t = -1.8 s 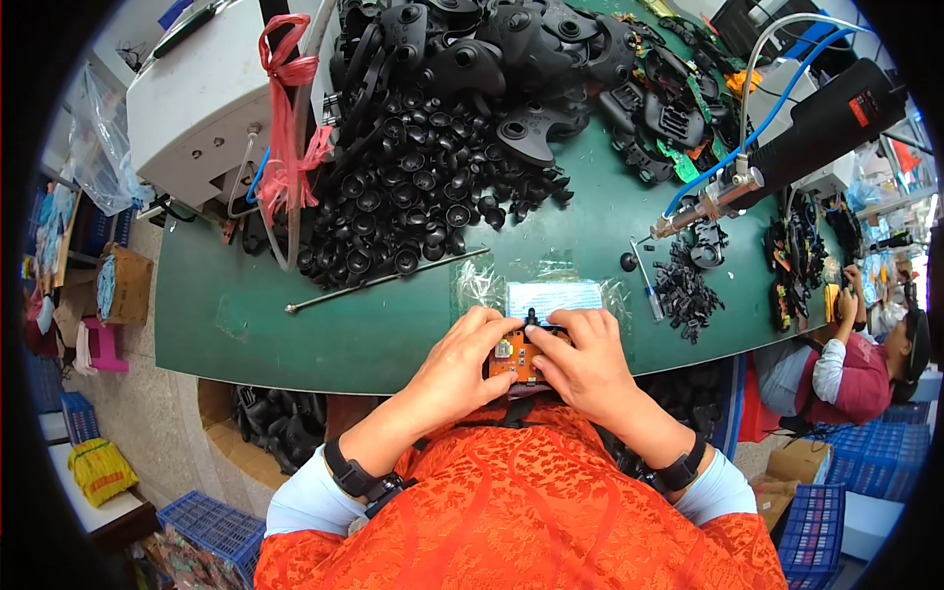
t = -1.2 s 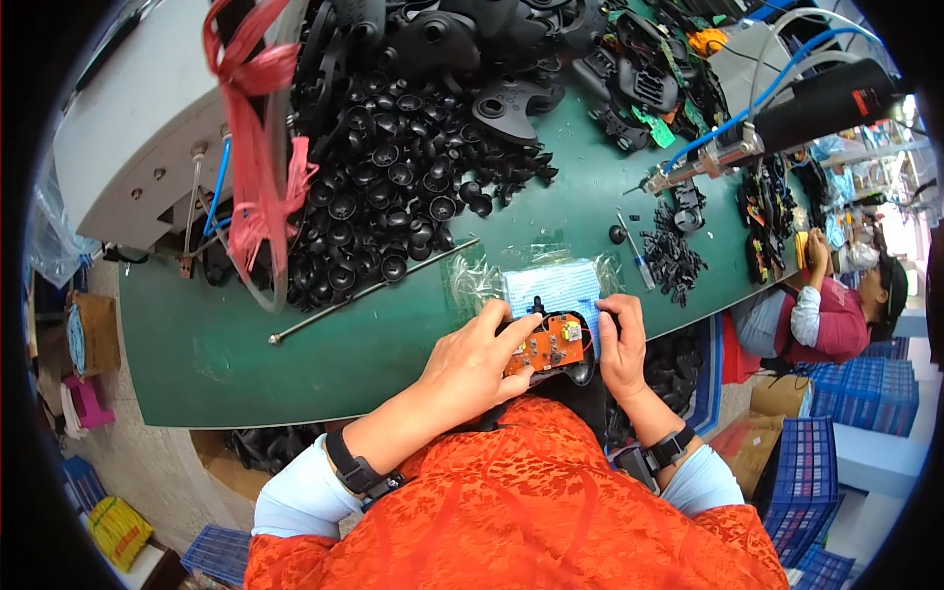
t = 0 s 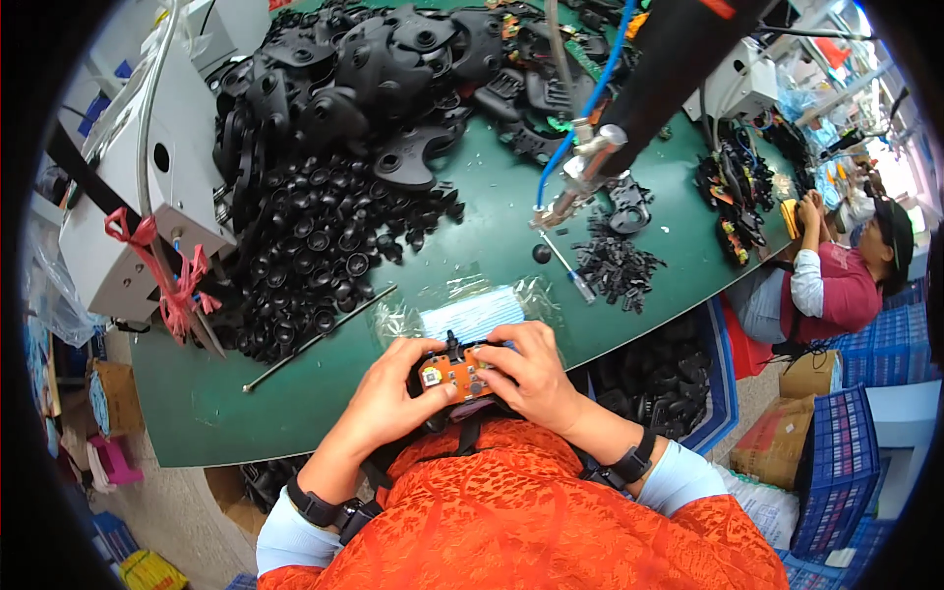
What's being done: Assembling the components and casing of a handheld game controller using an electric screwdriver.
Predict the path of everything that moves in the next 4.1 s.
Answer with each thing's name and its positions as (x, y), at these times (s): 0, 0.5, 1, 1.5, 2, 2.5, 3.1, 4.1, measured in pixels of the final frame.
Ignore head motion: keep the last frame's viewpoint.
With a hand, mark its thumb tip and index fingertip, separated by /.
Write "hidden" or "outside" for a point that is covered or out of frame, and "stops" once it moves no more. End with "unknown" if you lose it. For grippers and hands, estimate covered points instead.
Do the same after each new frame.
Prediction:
left hand: (448, 388)/(437, 345) (445, 376)/(432, 351) (451, 381)/(439, 345) (462, 352)/(445, 328) (464, 351)/(448, 336) (441, 341)/(428, 313) (415, 361)/(409, 341) (427, 358)/(421, 353)
right hand: (485, 372)/(480, 353) (563, 266)/(568, 249) (559, 284)/(560, 272) (474, 403)/(471, 352) (475, 405)/(478, 363) (539, 284)/(551, 252) (645, 235)/(645, 212) (436, 266)/(428, 238)

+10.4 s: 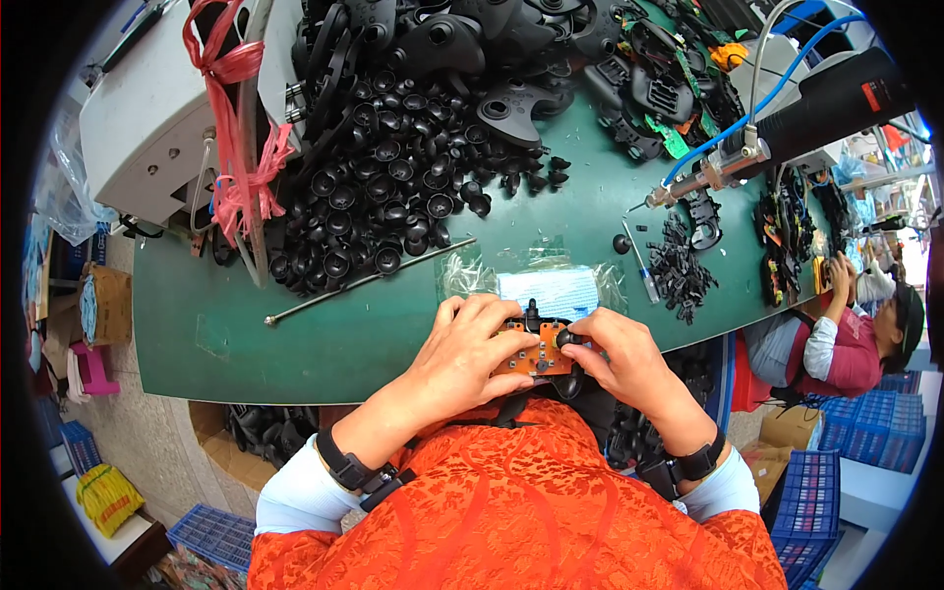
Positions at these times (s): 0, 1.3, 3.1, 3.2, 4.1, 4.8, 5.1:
controller base with orange circuit board: (535, 354) (535, 353) (536, 350) (535, 351) (523, 368) (520, 369) (540, 346)
black thumbstick cap: hidden hidden (554, 341) (546, 343) (514, 345) stops
right hand: (566, 353)/(578, 336) (556, 352)/(574, 339) (551, 351)/(550, 323) (547, 353)/(546, 326) (526, 354)/(522, 334) (519, 352)/(522, 335) (552, 332)/(557, 306)

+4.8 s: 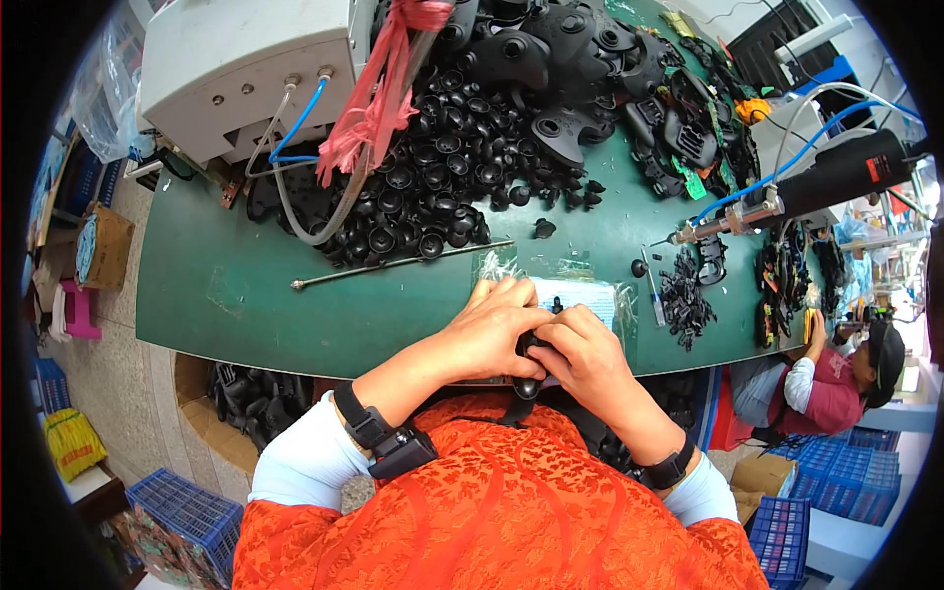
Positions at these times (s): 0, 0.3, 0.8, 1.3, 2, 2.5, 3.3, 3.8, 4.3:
controller base with orange circuit board: (537, 369) (562, 351) (575, 342) (574, 343) (574, 343) (579, 341) (591, 342) (628, 357) (628, 357)
black controller front shell: (712, 260) (712, 260) (712, 260) (712, 260) (712, 260) (712, 246) (739, 288) (624, 278) (658, 300)
black thumbstick cap: hidden hidden (598, 334) (594, 335) (592, 336) (593, 331) (604, 332) (628, 341) hidden
black thumbstick cap: (529, 344) (530, 341) (535, 327) (533, 329) (527, 331) (526, 330) (534, 330) (541, 331) (550, 332)
left hand: (537, 376)/(539, 335) (533, 377)/(551, 332) (529, 365)/(553, 304) (523, 356)/(543, 307) (526, 356)/(544, 321) (529, 355)/(545, 312) (522, 344)/(534, 294) (592, 350)/(588, 292) (533, 358)/(528, 324)
right hand: (537, 354)/(544, 337) (570, 338)/(579, 315) (609, 271)/(620, 252) (588, 362)/(604, 329) (583, 351)/(598, 318) (668, 266)/(685, 246) (729, 304)/(743, 295) (590, 370)/(632, 266) (645, 335)/(679, 260)

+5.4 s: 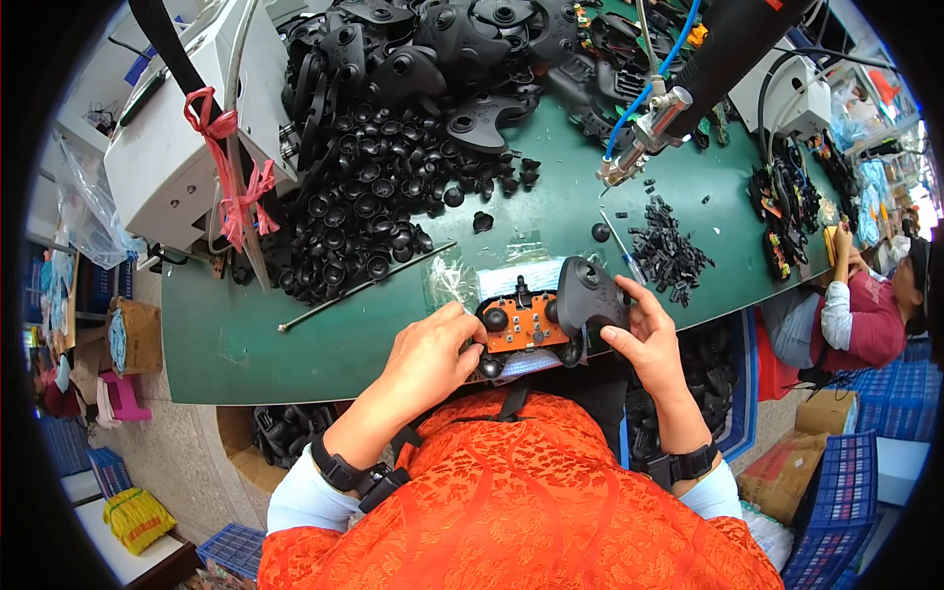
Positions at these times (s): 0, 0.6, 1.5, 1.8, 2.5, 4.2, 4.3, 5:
controller base with orange circuit board: (525, 326) (528, 346) (530, 344) (530, 342) (528, 341) (514, 353) (513, 353) (511, 345)
black controller front shell: (588, 305) (533, 328) (533, 324) (532, 323) (530, 324) (513, 331) stops
left hand: (475, 350)/(474, 339) (482, 343)/(467, 323) (478, 337)/(481, 311) (492, 342)/(488, 309) (505, 347)/(497, 314) (512, 375)/(509, 323) (512, 375)/(509, 323) (502, 367)/(490, 320)
right hand: (600, 335)/(615, 280) (555, 359)/(561, 287) (557, 352)/(564, 286) (556, 354)/(564, 288) (552, 357)/(567, 289) (526, 353)/(520, 325) (527, 352)/(519, 325) (538, 356)/(542, 297)

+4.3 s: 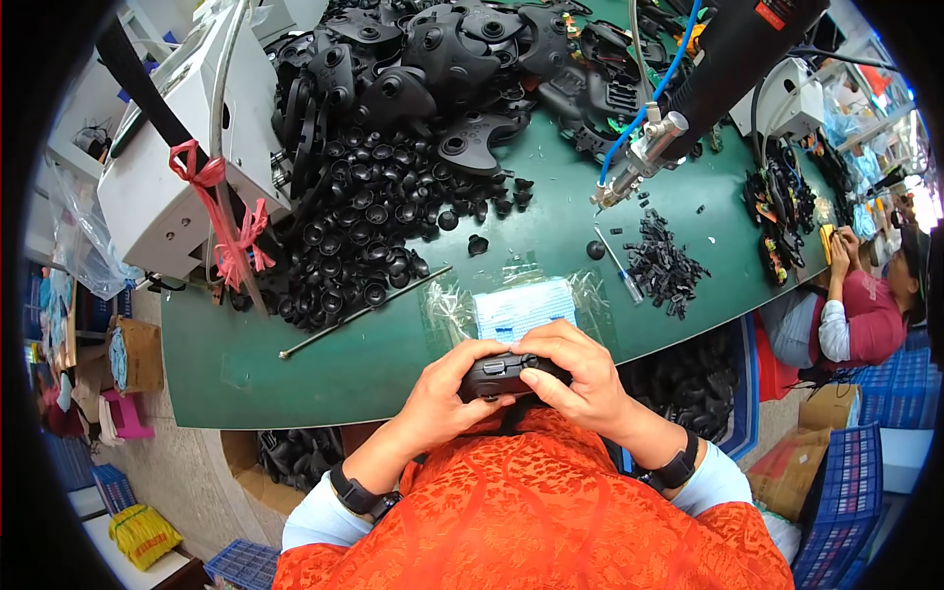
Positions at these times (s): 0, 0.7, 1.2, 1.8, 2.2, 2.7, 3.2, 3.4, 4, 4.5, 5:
controller base with orange circuit board: (510, 383) (509, 374) (507, 384) (508, 384) (514, 382) (519, 354) (517, 353) (520, 360) (518, 385) stops
black controller front shell: (509, 364) (509, 355) (512, 364) (511, 365) (505, 360) (517, 335) (517, 337) (518, 343) (518, 363) stops
black thumbstick cap: hidden hidden (540, 370) (536, 374) (519, 332) (532, 308) (525, 314) (525, 318) (530, 346) (530, 344) (537, 337)
black thumbstick cap: hidden hidden hidden hidden (463, 371) (471, 325) hidden hidden hidden hidden hidden
left hand: (511, 396)/(507, 346) (501, 389)/(488, 343) (502, 365)/(507, 329) (501, 361)/(509, 336) (489, 339)/(497, 327) (474, 367)/(457, 291) (487, 380)/(488, 336) (488, 391)/(493, 351) (491, 405)/(521, 380) (489, 401)/(518, 376) (505, 402)/(517, 348)
right hand: (525, 375)/(516, 349) (535, 378)/(538, 320) (533, 396)/(544, 361) (528, 401)/(541, 367) (537, 385)/(531, 334) (548, 359)/(552, 316) (541, 358)/(547, 320) (545, 367)/(549, 324) (564, 390)/(552, 361) (568, 393)/(558, 365) (559, 380)/(558, 341)

